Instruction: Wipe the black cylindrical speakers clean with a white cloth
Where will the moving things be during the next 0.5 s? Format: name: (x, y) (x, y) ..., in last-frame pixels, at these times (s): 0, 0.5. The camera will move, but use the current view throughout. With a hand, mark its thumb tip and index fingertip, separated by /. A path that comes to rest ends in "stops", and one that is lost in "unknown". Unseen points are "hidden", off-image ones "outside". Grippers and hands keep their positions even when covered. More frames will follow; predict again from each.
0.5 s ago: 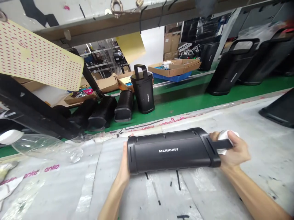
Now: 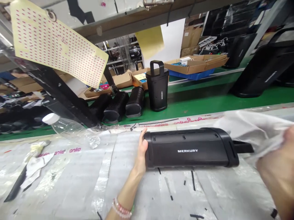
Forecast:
white cloth: (237, 143) (214, 139)

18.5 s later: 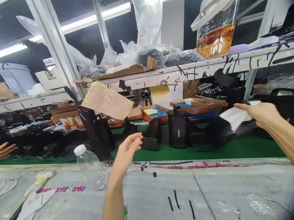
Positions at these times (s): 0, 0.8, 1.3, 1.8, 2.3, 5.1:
black cylindrical speaker with handle: hidden (188, 140) (178, 139) (181, 139) (174, 136) (194, 138)
white cloth: hidden hidden (245, 163) (281, 122) (198, 130) (182, 143)
left hand: (141, 137)/(142, 135) (134, 136)/(139, 132) (129, 140)/(132, 130) (139, 140)/(132, 126) (148, 141)/(137, 128) (149, 138)/(148, 132)

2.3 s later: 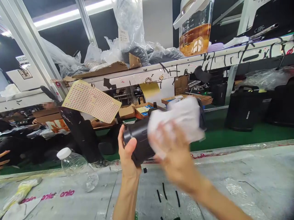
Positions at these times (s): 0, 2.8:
black cylindrical speaker with handle: (158, 131) (176, 132)
white cloth: (177, 123) (164, 137)
left hand: (131, 138)/(123, 126) (133, 135)/(135, 130)
right hand: (165, 146)/(158, 132) (157, 156)/(148, 140)

